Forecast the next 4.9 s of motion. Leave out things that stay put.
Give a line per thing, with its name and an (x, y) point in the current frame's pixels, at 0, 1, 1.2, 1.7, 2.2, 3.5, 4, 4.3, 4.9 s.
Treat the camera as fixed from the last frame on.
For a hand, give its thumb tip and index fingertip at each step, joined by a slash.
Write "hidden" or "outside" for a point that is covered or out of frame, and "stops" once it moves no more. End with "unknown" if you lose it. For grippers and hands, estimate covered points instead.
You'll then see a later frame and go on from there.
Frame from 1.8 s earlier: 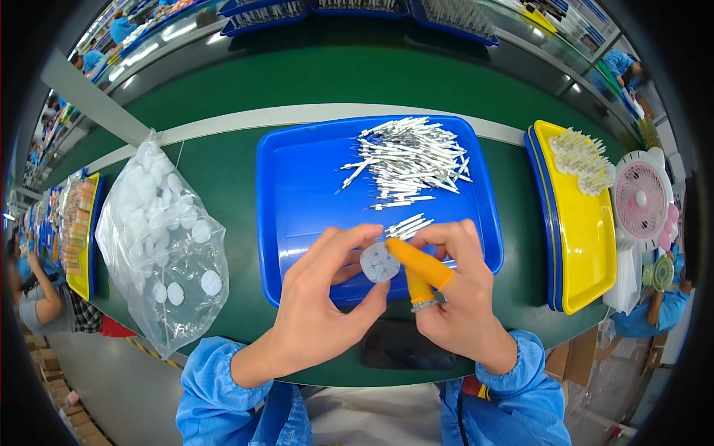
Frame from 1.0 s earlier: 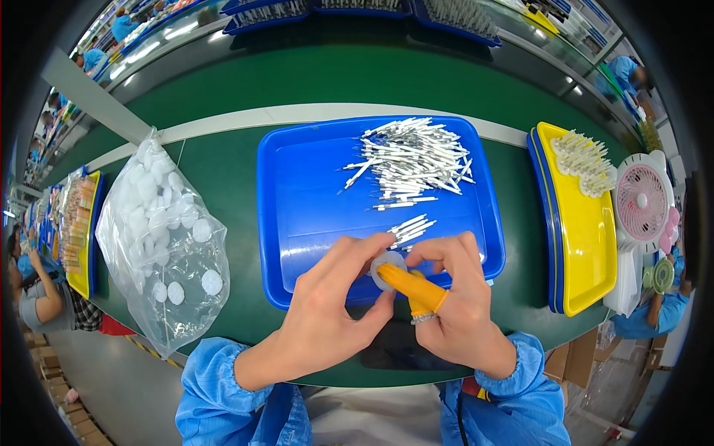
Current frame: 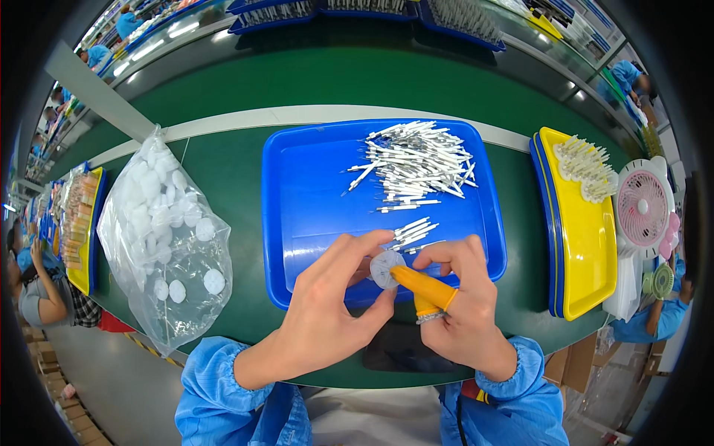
white plastic disc with pins: (387, 270) (576, 191) hidden hidden hidden hidden hidden hidden hidden
handful of white plastic discs: hidden hidden hidden hidden hidden (153, 254) (134, 227) (171, 300) (304, 243)
left hand: (385, 293)/(392, 235) (391, 303)/(394, 269) (320, 284)/(319, 271) (160, 272)/(135, 255) (137, 236)/(120, 244) (127, 238)/(126, 214) (105, 210)/(114, 183) (139, 288)/(140, 251) (291, 217)/(268, 171)
right hand: (426, 310)/(408, 284) (587, 190)/(587, 181) (597, 188)/(602, 179) (310, 357)/(296, 333) (147, 196)/(149, 152) (146, 221)/(139, 203) (122, 197)/(110, 197) (170, 270)/(153, 251) (317, 206)/(303, 166)

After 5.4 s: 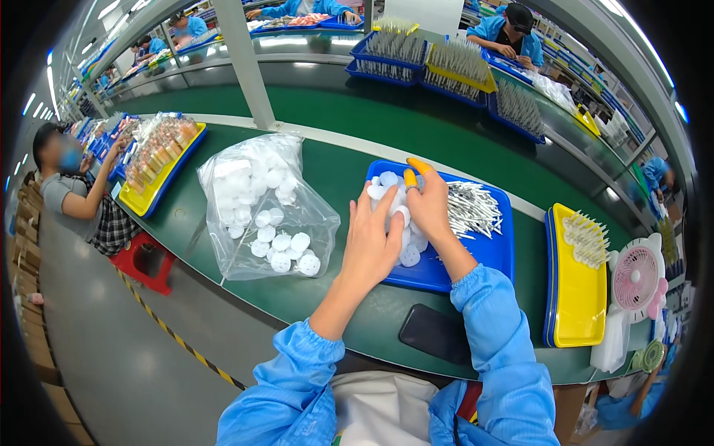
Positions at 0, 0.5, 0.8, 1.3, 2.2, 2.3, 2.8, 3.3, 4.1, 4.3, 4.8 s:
handful of white plastic discs: (398, 217) (410, 220) (424, 202) stops
white perforated plastic disc: hidden hidden hidden (440, 249) (432, 251) (433, 251) (435, 260) (424, 234) (433, 251) (433, 255) (433, 262)
white pin with wire tip: hidden hidden hidden (450, 258) (441, 266) (444, 265) (439, 270) (433, 254) (445, 271) stops
left hand: (396, 215)/(392, 187) (398, 211)/(403, 200) (412, 203)/(426, 189) (440, 254)/(445, 245) (428, 256)/(426, 246) (429, 258)/(427, 248) (430, 270)/(434, 257) (418, 240)/(422, 228) (430, 257)/(432, 248) (428, 264)/(425, 253) (428, 272)/(432, 258)
right hand: (411, 180)/(410, 162) (466, 275)/(460, 263) (460, 276)/(459, 264) (455, 286)/(456, 255) (453, 296)/(450, 265) (454, 294)/(451, 264) (447, 299)/(446, 271) (456, 275)/(450, 262) (457, 283)/(451, 259) (454, 282)/(450, 258) (445, 286)/(443, 263)

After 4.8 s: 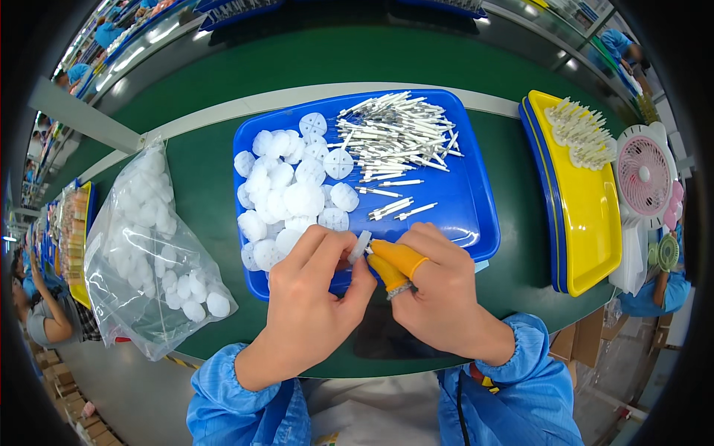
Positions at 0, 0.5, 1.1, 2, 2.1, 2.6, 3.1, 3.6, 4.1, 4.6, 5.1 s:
white perforated plastic disc: (359, 248) (346, 230) (358, 241) (340, 229) (340, 230) (352, 237) (354, 240) (360, 231) (366, 241) stops
white pin with wire tip: (374, 257) (369, 257) (386, 265) (362, 262) (357, 271) (364, 281) hidden hidden hidden hidden hidden
white pin with wire tip: (370, 251) (375, 255) (373, 253) (370, 250) (369, 260) (373, 273) hidden hidden hidden hidden hidden
white pin with wire tip: (418, 211) (411, 224) (381, 245) (374, 250) (374, 258) hidden hidden hidden hidden hidden hidden
white pin with wire tip: hidden hidden hidden (385, 217) (389, 222) (368, 245) (367, 247) (372, 237) hidden hidden hidden
left hand: (359, 263)/(355, 245) (341, 242)/(340, 229) (356, 255)/(349, 242) (338, 239)/(333, 223) (339, 238)/(334, 225) (349, 249)/(343, 235) (348, 253)/(342, 245) (360, 252)/(348, 224) (362, 269)/(354, 215) (363, 271)/(356, 216) (373, 269)/(358, 214)
right hand: (392, 273)/(372, 249) (430, 239)/(419, 220) (414, 266)/(385, 239) (412, 230)/(399, 217) (413, 231)/(400, 217) (411, 279)/(379, 248) (398, 280)/(375, 252) (397, 265)/(377, 241) (418, 286)/(389, 245) (420, 293)/(390, 255) (423, 277)/(388, 253)

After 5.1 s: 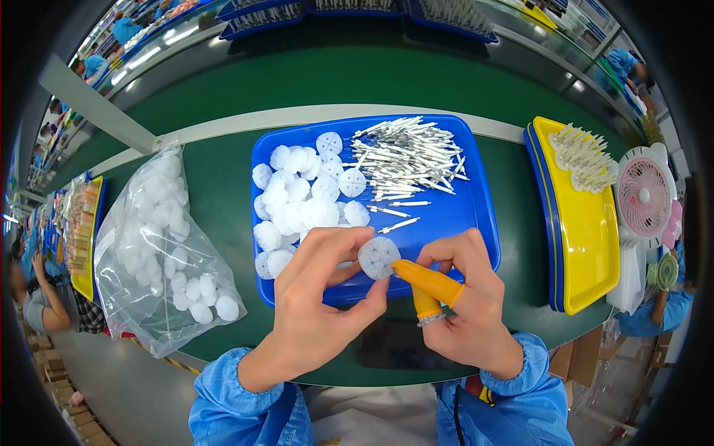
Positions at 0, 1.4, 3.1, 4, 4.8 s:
white perforated plastic disc: (379, 258) (394, 272) (396, 278) (391, 272) (402, 275)
left hand: (381, 283)/(371, 230) (390, 297)/(391, 241) (391, 302)/(395, 246) (388, 297)/(389, 238) (394, 300)/(382, 226)
right hand: (427, 292)/(397, 268) (433, 296)/(407, 265) (432, 306)/(405, 272) (430, 317)/(406, 283) (422, 289)/(422, 270)

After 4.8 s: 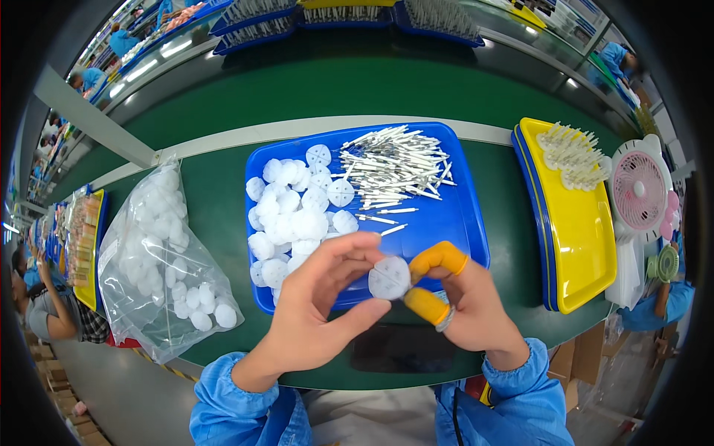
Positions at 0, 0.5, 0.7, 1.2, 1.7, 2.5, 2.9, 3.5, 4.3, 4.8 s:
white perforated plastic disc: (389, 279) (463, 230) (554, 193) hidden hidden hidden hidden hidden hidden hidden
white perforated plastic disc: hidden hidden hidden (328, 227) (326, 228) (356, 255) (357, 255) (362, 254) (360, 256) (367, 262)
white pin with wire tip: hidden hidden hidden hidden hidden (374, 269) (383, 269) (380, 263) (384, 277) (388, 286)
white pin with wire tip: hidden hidden hidden hidden hidden hidden hidden hidden (424, 245) (414, 266)
left hand: (381, 302)/(367, 233) (337, 243)/(341, 221) (343, 233)/(345, 218) (320, 231)/(320, 215) (326, 232)/(321, 216) (354, 262)/(356, 244) (354, 262)/(353, 251) (360, 268)/(353, 255) (357, 266)/(358, 250) (363, 269)/(363, 257)
right hand: (409, 292)/(409, 274) (479, 231)/(480, 218) (568, 193)/(566, 184) (526, 195)/(529, 174) (395, 235)/(388, 226) (398, 301)/(382, 267) (402, 302)/(388, 271) (406, 301)/(393, 270) (451, 265)/(436, 247) (436, 285)/(419, 259)

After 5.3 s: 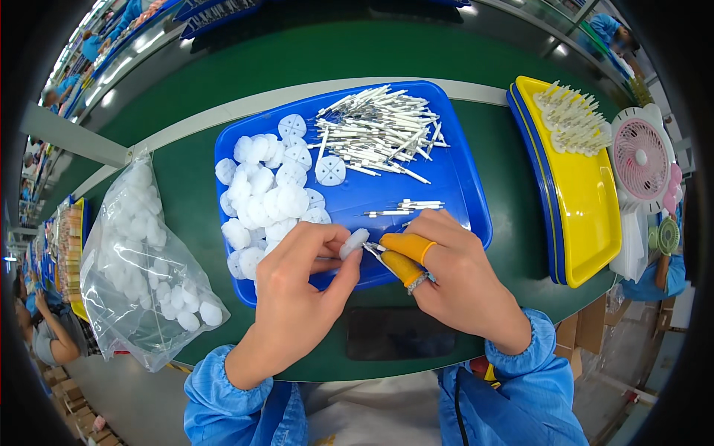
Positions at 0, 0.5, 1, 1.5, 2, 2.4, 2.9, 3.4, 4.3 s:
white pin with wire tip: (379, 259) hidden hidden hidden hidden (370, 266) (376, 280) (371, 279) (360, 276)
white pin with wire tip: (377, 246) (368, 243) (366, 250) (369, 250) (366, 253) (377, 261) (383, 272) (378, 271) (368, 268)
white pin with wire tip: hidden (429, 216) (429, 216) (429, 216) (429, 216) (415, 228) (378, 253) (368, 255) (368, 266)
white pin with wire tip: (388, 213) (388, 213) (388, 213) (388, 213) (388, 213) (388, 213) (388, 213) (388, 213) (380, 228)
right hand: (414, 279)/(389, 245) (404, 287)/(381, 250) (404, 288)/(385, 258) (394, 279)/(375, 249) (389, 284)/(373, 257) (441, 240)/(426, 225) (419, 274)/(386, 245) (395, 289)/(373, 256) (409, 252)/(391, 228)

